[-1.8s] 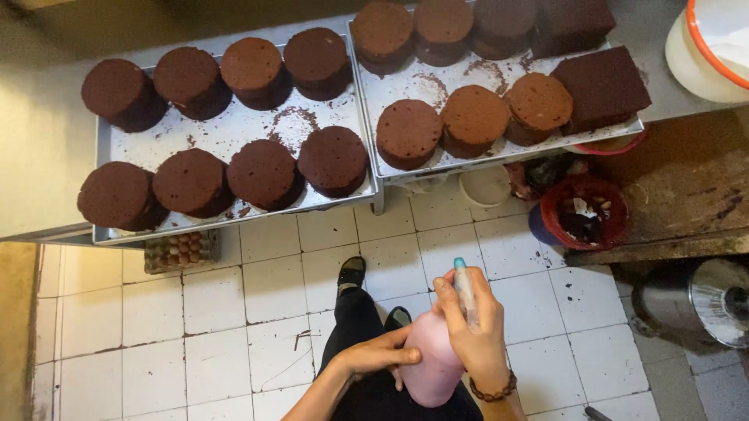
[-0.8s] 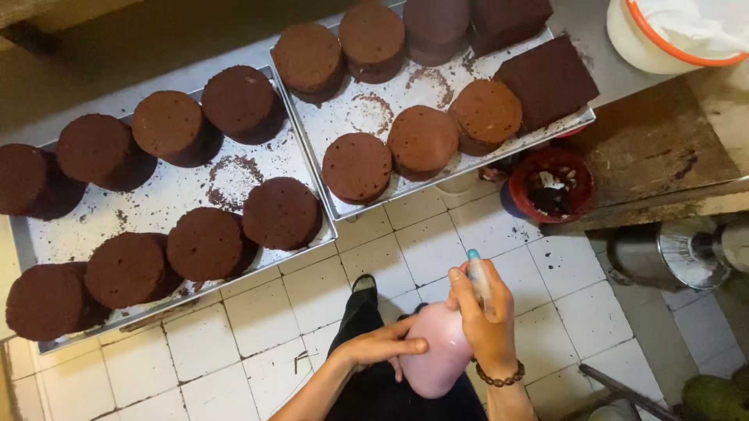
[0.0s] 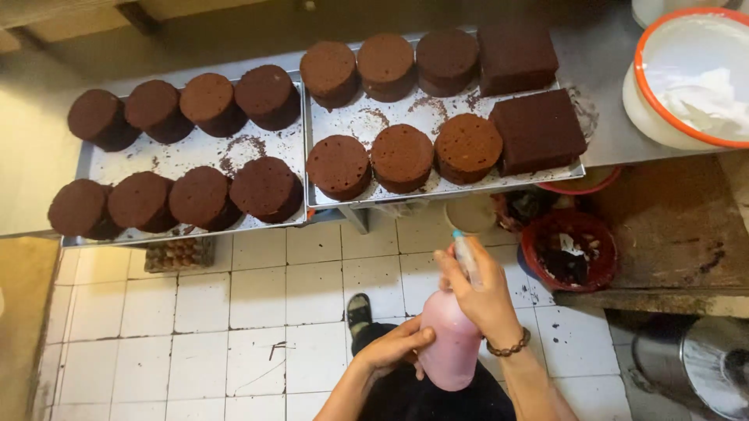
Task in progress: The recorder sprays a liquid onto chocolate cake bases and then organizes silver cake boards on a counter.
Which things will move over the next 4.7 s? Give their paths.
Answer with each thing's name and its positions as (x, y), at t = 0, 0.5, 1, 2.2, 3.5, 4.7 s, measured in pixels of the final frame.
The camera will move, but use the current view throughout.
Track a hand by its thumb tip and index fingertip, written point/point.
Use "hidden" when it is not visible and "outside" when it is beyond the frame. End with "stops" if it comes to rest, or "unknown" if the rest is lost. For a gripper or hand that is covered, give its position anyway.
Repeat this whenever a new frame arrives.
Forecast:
pink spray bottle: (451, 329) (456, 327) (453, 328) (456, 339) (459, 356) (485, 356)
left hand: (429, 330)/(445, 318) (432, 329)/(450, 314) (432, 329)/(449, 313) (437, 345)/(452, 324) (438, 365)/(454, 342) (465, 356)/(478, 344)
right hand: (441, 255)/(447, 259) (436, 253)/(443, 255) (437, 255)/(437, 256) (437, 271)/(443, 279) (438, 291)/(439, 293) (487, 282)/(484, 288)

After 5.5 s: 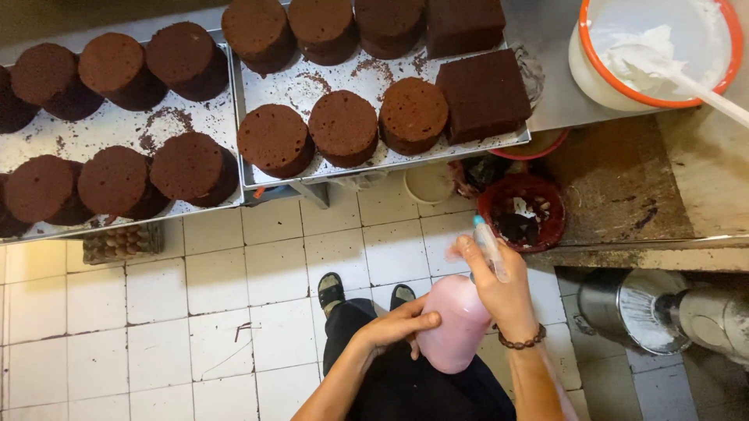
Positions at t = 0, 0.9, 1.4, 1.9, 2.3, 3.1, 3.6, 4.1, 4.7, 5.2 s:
pink spray bottle: (455, 316) (452, 311) (438, 308) (444, 296) (455, 294) (451, 289) (445, 292) (437, 310) (478, 278) (517, 252)
left hand: (436, 315)/(449, 298) (431, 312)/(445, 296) (419, 311)/(433, 296) (424, 297)/(441, 282) (435, 294)/(450, 279) (428, 289)/(447, 274) (423, 293)/(441, 280) (407, 310)/(431, 291) (454, 258)/(452, 240) (537, 174)/(512, 184)
right hand: (464, 241)/(459, 253) (450, 238)/(450, 245) (428, 236)/(429, 243) (444, 218)/(443, 230) (461, 216)/(457, 228) (449, 208)/(449, 220) (435, 214)/(438, 229) (443, 259)/(446, 226) (496, 248)/(482, 241) (512, 228)/(487, 236)

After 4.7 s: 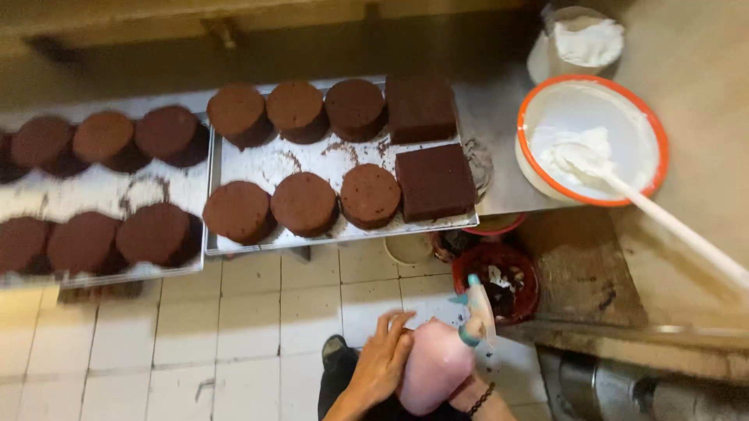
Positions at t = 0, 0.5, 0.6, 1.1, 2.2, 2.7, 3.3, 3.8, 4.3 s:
pink spray bottle: (439, 357) (478, 332) (480, 337) (481, 348) (495, 345) (499, 340) (480, 345) (466, 340) (468, 331)
left hand: (412, 337)/(415, 316) (487, 262)/(469, 267) (478, 260)/(466, 277) (477, 268)/(458, 278) (502, 261)/(484, 281) (510, 255)/(492, 273) (480, 261)/(471, 281) (459, 256)/(447, 263) (458, 245)/(450, 262)
right hand: (459, 326)/(448, 316) (477, 305)/(456, 310) (476, 307)/(453, 311) (473, 315)/(448, 324) (488, 310)/(462, 324) (495, 303)/(468, 314) (472, 306)/(450, 331) (458, 305)/(437, 330) (467, 297)/(444, 314)

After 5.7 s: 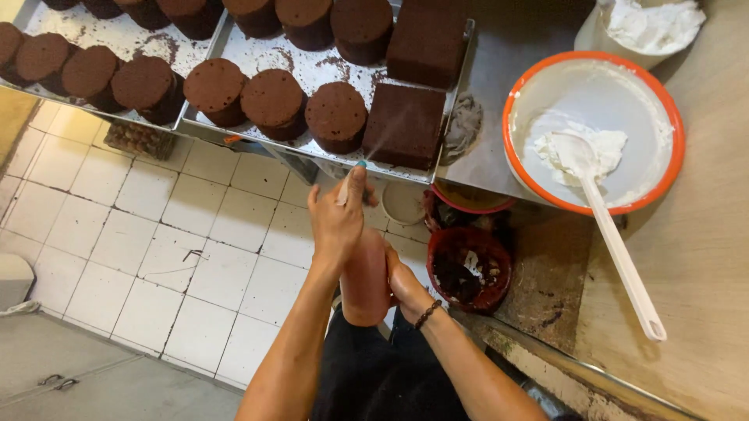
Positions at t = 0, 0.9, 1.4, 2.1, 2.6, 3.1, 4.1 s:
pink spray bottle: (364, 269) (348, 267) (357, 263) (373, 255) (362, 250) (352, 257) (429, 244)
left hand: (358, 172)/(375, 194) (340, 169)/(355, 194) (354, 165)/(365, 194) (380, 155)/(388, 173) (357, 151)/(366, 185) (351, 156)/(362, 182) (421, 243)/(409, 239)
right hand: (390, 244)/(370, 252) (372, 240)/(355, 245) (381, 238)/(361, 245) (397, 234)/(374, 244) (384, 229)/(363, 236) (377, 236)/(359, 239) (345, 283)/(340, 290)

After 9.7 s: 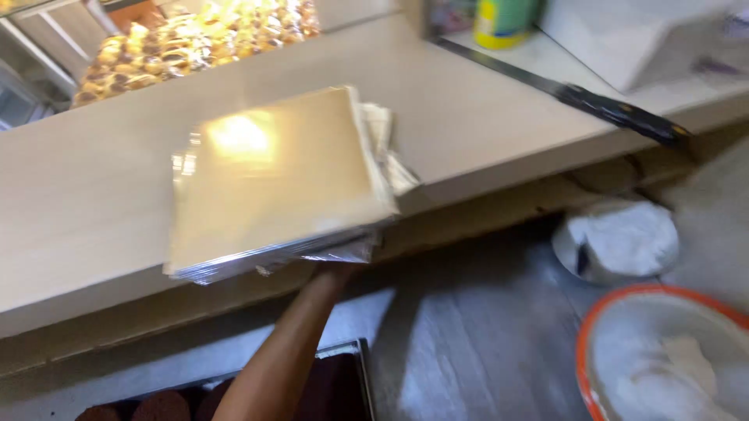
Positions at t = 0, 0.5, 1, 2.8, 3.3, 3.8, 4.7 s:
grey cleaning cloth: hidden hidden outside outside (487, 416) (538, 356) hidden
stack of silver cake boards: (283, 181) (285, 187) (285, 187) (285, 187) (285, 187) (285, 187) (353, 175)
left hand: (407, 309)/(406, 297) (396, 333)/(396, 315) outside outside (504, 420)/(492, 396) outside/(323, 414) (282, 263)/(299, 259)

